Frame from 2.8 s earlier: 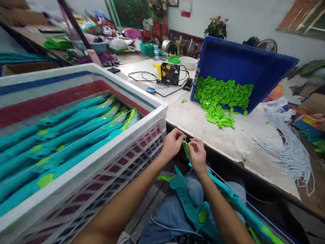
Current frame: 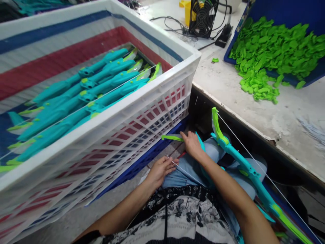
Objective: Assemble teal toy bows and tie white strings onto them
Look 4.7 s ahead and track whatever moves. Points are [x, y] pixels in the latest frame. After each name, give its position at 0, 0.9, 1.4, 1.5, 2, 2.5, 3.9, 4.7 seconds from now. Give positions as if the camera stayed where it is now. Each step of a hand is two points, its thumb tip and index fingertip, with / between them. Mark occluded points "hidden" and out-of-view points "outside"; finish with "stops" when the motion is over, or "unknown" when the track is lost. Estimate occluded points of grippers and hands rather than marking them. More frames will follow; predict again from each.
teal toy bow: [213, 173] [220, 193] [218, 193] [218, 194] [217, 196] [226, 194] [228, 195] [225, 201]
white string: [190, 176] [200, 186] [201, 181] [202, 182] [201, 181] [215, 177] [217, 178] [204, 184]
left hand: [177, 157]/[172, 162] [187, 126]/[183, 130] [187, 126]/[184, 123] [187, 125]/[184, 124] [192, 126]/[189, 125] [200, 119]/[202, 122] [200, 120]/[197, 119] [193, 129]/[193, 133]
right hand: [186, 140]/[181, 132] [191, 151]/[188, 139] [188, 152]/[185, 140] [189, 144]/[188, 133] [190, 124]/[188, 128] [210, 114]/[206, 117] [198, 118]/[193, 121] [197, 124]/[194, 128]

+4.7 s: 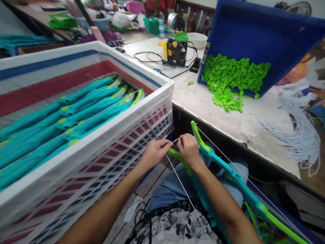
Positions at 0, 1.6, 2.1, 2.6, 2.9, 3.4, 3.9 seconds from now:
teal toy bow: [234, 175] [232, 170] outside outside [7, 103] [32, 121] [8, 104]
teal toy bow: [209, 209] [229, 182] [0, 71] outside [34, 119] [46, 137] [71, 129]
white string: [249, 180] hidden outside outside outside outside outside
white string: [188, 195] hidden outside outside [16, 100] [31, 117] [58, 123]
left hand: [173, 143]/[175, 147] [218, 165]/[224, 161] outside outside [4, 125]/[17, 122] [25, 141]/[40, 135] [21, 117]/[24, 115]

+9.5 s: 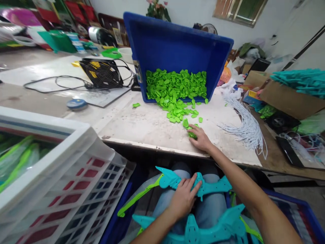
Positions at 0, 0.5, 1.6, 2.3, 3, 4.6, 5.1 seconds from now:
teal toy bow: [199, 184] [201, 186] [209, 182] [206, 178] [202, 185] [206, 194] [206, 194]
teal toy bow: [192, 232] [192, 232] [192, 232] [192, 232] [192, 232] [201, 211] [201, 212]
small green plastic cap: [192, 136] [198, 138] [204, 184] [202, 183] hidden hidden hidden
small green plastic cap: hidden hidden hidden hidden [203, 127] [212, 215] [201, 224]
left hand: [192, 197]/[202, 182] [197, 197]/[203, 181] [207, 179]/[203, 177] [204, 181]/[200, 175] [195, 193]/[205, 183] [202, 214]/[196, 210] [204, 223]/[193, 212]
right hand: [189, 136]/[186, 132] [197, 133]/[196, 127] [206, 191]/[200, 184] [201, 184]/[204, 172] [204, 129]/[202, 125] [216, 221]/[209, 212] [205, 232]/[197, 225]

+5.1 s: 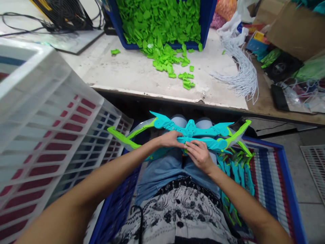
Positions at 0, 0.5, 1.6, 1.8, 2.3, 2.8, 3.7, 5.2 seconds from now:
teal toy bow: [187, 144] [186, 144] [182, 154] stops
small green plastic cap: hidden hidden [204, 89] [206, 91] [205, 92] [190, 125] stops
left hand: [187, 147]/[180, 144] [187, 148]/[184, 144] [184, 135]/[186, 131] [186, 125]/[186, 120] [190, 123]/[192, 122] [192, 123]/[192, 125] [192, 124]/[191, 122] [179, 138]/[181, 140]
right hand: [188, 153]/[183, 149] [185, 151]/[186, 137] [203, 91]/[202, 89] [202, 95]/[205, 95] [203, 97]/[202, 96] [189, 130]/[188, 128] [191, 110]/[190, 111] [200, 81]/[198, 79]

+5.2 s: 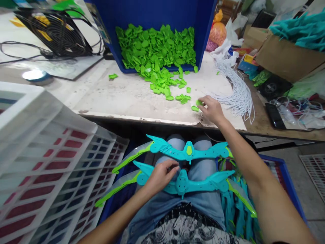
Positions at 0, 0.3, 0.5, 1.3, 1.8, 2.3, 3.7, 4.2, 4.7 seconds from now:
teal toy bow: [182, 182] [182, 182] [183, 182] [188, 178] [188, 177] [187, 177] [179, 181] [184, 180] [188, 184]
small green plastic cap: [199, 103] [204, 120] [204, 120] [188, 179] [189, 178] [188, 179] [180, 179] stops
pair of white strings: hidden hidden hidden hidden hidden hidden [246, 113] [262, 143] [257, 148]
left hand: [178, 166]/[180, 166] [179, 169]/[182, 165] [183, 180]/[185, 169] [191, 173]/[190, 173] [191, 176]/[190, 172] [190, 180]/[191, 174] [191, 154]/[189, 144] [215, 177]/[214, 173] [256, 210]/[248, 213]
right hand: [198, 105]/[196, 102] [206, 121]/[202, 116] [201, 121]/[203, 119] [191, 184]/[187, 179] [188, 181]/[190, 169] [188, 182]/[186, 172] [251, 122]/[252, 116] [270, 199]/[268, 197] [255, 208]/[251, 205]

